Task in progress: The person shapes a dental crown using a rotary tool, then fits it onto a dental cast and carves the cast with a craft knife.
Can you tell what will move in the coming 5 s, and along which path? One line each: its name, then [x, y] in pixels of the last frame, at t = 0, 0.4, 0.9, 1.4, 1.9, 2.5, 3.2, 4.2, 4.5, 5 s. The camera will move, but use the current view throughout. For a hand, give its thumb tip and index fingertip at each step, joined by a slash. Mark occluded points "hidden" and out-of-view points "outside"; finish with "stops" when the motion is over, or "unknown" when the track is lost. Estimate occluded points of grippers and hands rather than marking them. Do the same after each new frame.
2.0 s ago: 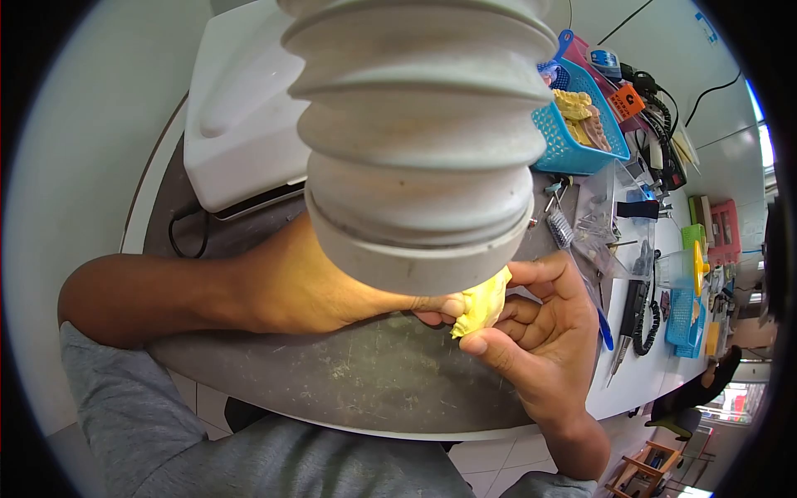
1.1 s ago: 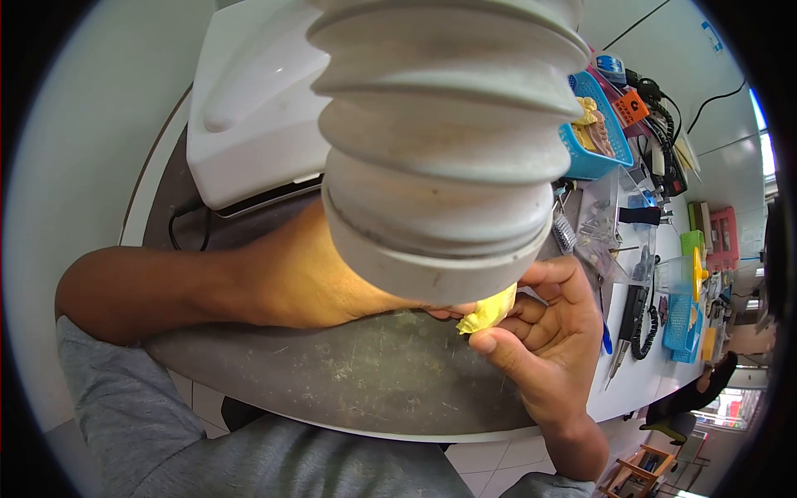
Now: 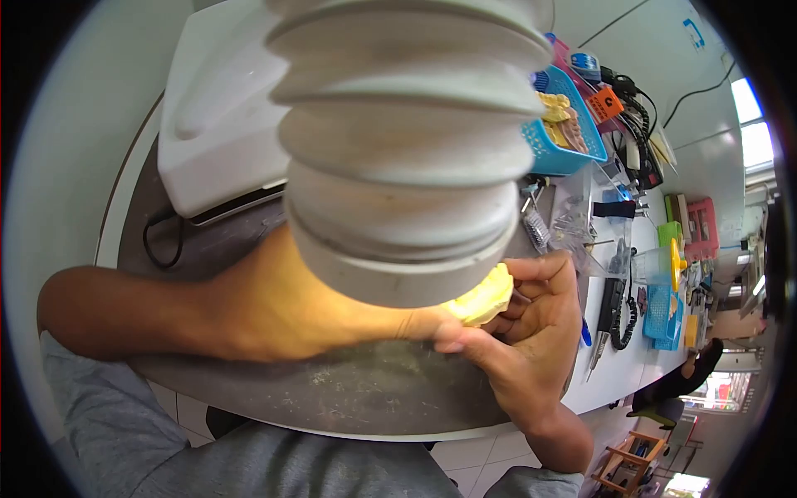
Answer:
yellow dental cast: [481, 296] [446, 310] [438, 324] [436, 323] [431, 324] [428, 328] [440, 332] stops
silver craft knife: hidden [565, 330] [558, 329] [552, 328] [502, 327] [503, 338] [573, 352] [443, 421] stops
small ivory dental crown: hidden hidden hidden hidden [439, 316] [437, 322] [529, 300] stops
left hand: [445, 324]/[446, 268] [429, 324]/[429, 287] [413, 334]/[432, 305] [407, 332]/[422, 304] [394, 329]/[413, 306] [391, 335]/[403, 311] [403, 349]/[410, 318] [411, 365]/[413, 334] [411, 366]/[414, 336] [408, 368]/[405, 339]
right hand: [437, 331]/[504, 261] [570, 318]/[601, 278] [588, 349]/[609, 323] [507, 374]/[528, 347] [459, 320]/[460, 302] [459, 323]/[450, 310] [570, 398]/[584, 324] [424, 407]/[447, 407] [428, 403]/[450, 404] [430, 402]/[449, 407]

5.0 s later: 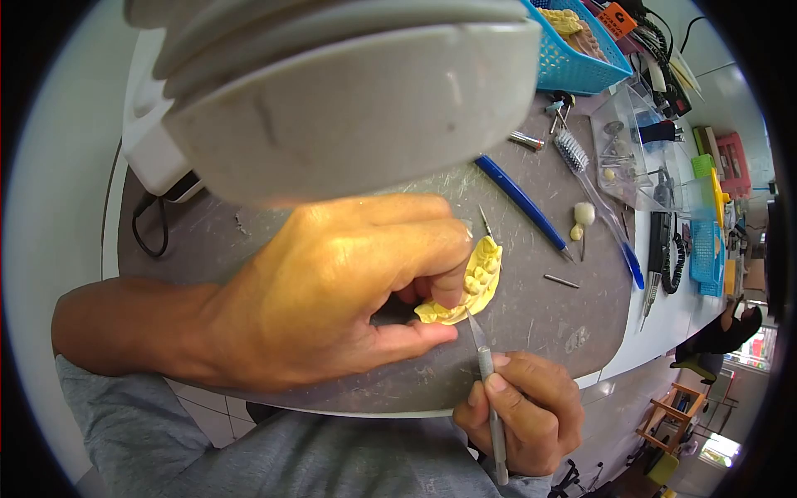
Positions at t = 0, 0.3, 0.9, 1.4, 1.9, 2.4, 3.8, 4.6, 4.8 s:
silver craft knife: [491, 392] [486, 394] [488, 396] [490, 395] [495, 396] [495, 396] [507, 392] [506, 392] [503, 404]
right hand: [469, 370]/[492, 376] [465, 369]/[491, 377] [470, 372]/[493, 377] [469, 372]/[491, 378] [472, 374]/[496, 376] [472, 374]/[496, 375] [482, 373]/[502, 371] [482, 374]/[506, 371] [482, 386]/[509, 380]

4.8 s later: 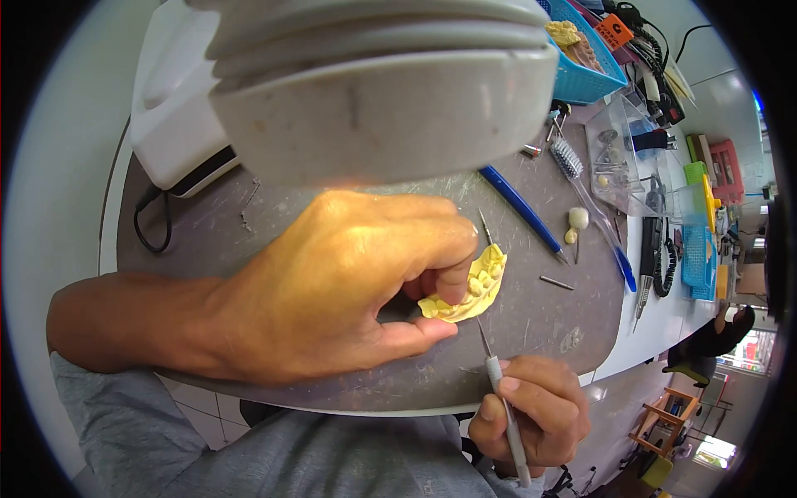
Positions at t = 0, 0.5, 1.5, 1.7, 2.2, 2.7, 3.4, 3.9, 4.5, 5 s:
yellow dental cast: [473, 289] [472, 295] [481, 288] [516, 269] [486, 252] [484, 258] [481, 252] [495, 241] [493, 261] [496, 269]
silver craft knife: [503, 398] [497, 398] [608, 237] [587, 216] stops
small ivory dental crown: [570, 237] [570, 237] [570, 237] [570, 237] [555, 236] [500, 260] [498, 259] [505, 242] hidden hidden
left hand: [440, 323]/[436, 286] [445, 319]/[459, 276] [434, 303]/[480, 276] [438, 294]/[491, 290] [475, 258]/[493, 190] [470, 257]/[490, 205] [476, 250]/[496, 191] [468, 196]/[464, 141] [470, 231]/[487, 187] [481, 237]/[478, 223]
right hand: [482, 382]/[509, 375] [471, 385]/[503, 372] [610, 282]/[626, 240] [599, 263]/[607, 232] [559, 246]/[567, 217] [503, 271]/[508, 249] [494, 275]/[509, 241] [483, 291]/[526, 237] [451, 318]/[531, 192] [455, 310]/[531, 207]

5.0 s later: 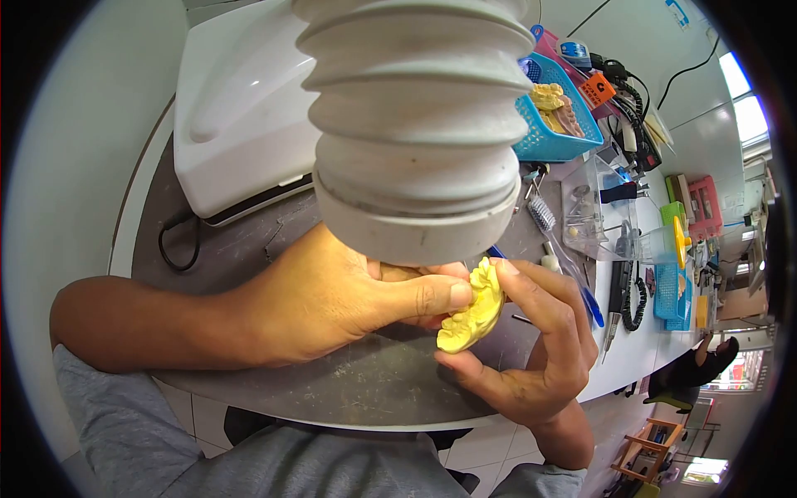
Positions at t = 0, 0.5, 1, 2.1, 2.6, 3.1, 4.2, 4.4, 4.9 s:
yellow dental cast: [473, 308] [471, 307] [471, 308] [471, 311] [483, 320] [458, 315] [471, 308] [457, 316] [461, 299]
left hand: [463, 284]/[461, 272] [463, 285]/[466, 273] [464, 290]/[469, 267] [463, 282]/[463, 272] [473, 312]/[479, 299] [428, 319]/[452, 285] [460, 302]/[467, 275] [453, 298]/[455, 284] [458, 277]/[465, 249]
right hand: [440, 338]/[501, 263] [440, 337]/[500, 262] [438, 338]/[497, 263] [437, 344]/[501, 265] [441, 365]/[515, 270] [459, 335]/[482, 290] [465, 331]/[486, 276] [466, 320]/[477, 265] [437, 339]/[494, 252]

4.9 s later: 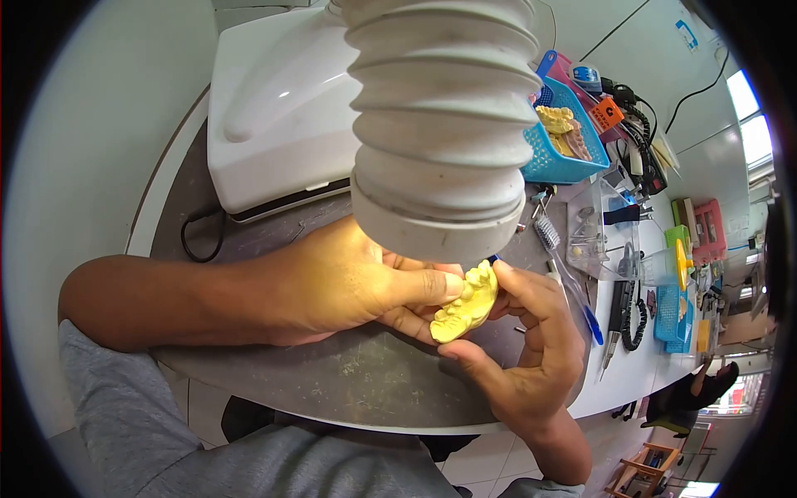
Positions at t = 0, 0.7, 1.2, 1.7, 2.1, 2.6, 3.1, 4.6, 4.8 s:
left hand: [466, 283]/[473, 261] [464, 274]/[453, 255] [458, 274]/[458, 262] [460, 278]/[463, 263] [458, 280]/[460, 249] [462, 273]/[463, 253] [462, 276]/[463, 258] [469, 282]/[464, 277] [470, 282]/[463, 278]

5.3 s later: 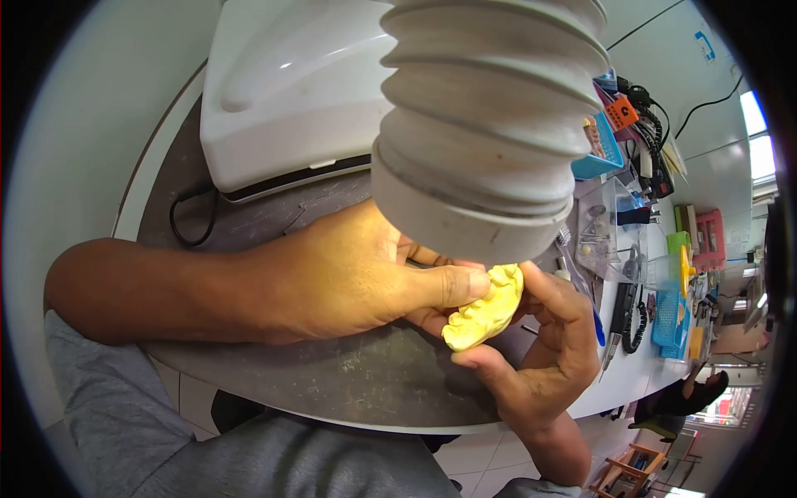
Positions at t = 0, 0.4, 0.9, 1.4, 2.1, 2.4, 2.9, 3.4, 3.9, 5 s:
yellow dental cast: [486, 309] [484, 314] [493, 315] [466, 307] [488, 316] [481, 312] [480, 296] [474, 302] [469, 307] [464, 313]
left hand: [497, 280]/[497, 258] [495, 291]/[491, 282] [493, 307]/[494, 276] [439, 313]/[462, 283] [446, 308]/[475, 290] [442, 312]/[475, 295] [492, 278]/[503, 248] [438, 278]/[466, 217] [434, 273]/[451, 203] [432, 268]/[453, 203]
right hand: [442, 358]/[524, 262] [437, 368]/[523, 270] [442, 354]/[529, 284] [484, 322]/[499, 295] [484, 329]/[503, 299] [482, 332]/[503, 299] [495, 302]/[505, 243] [455, 304]/[499, 220] [467, 315]/[499, 246] [464, 316]/[504, 237]

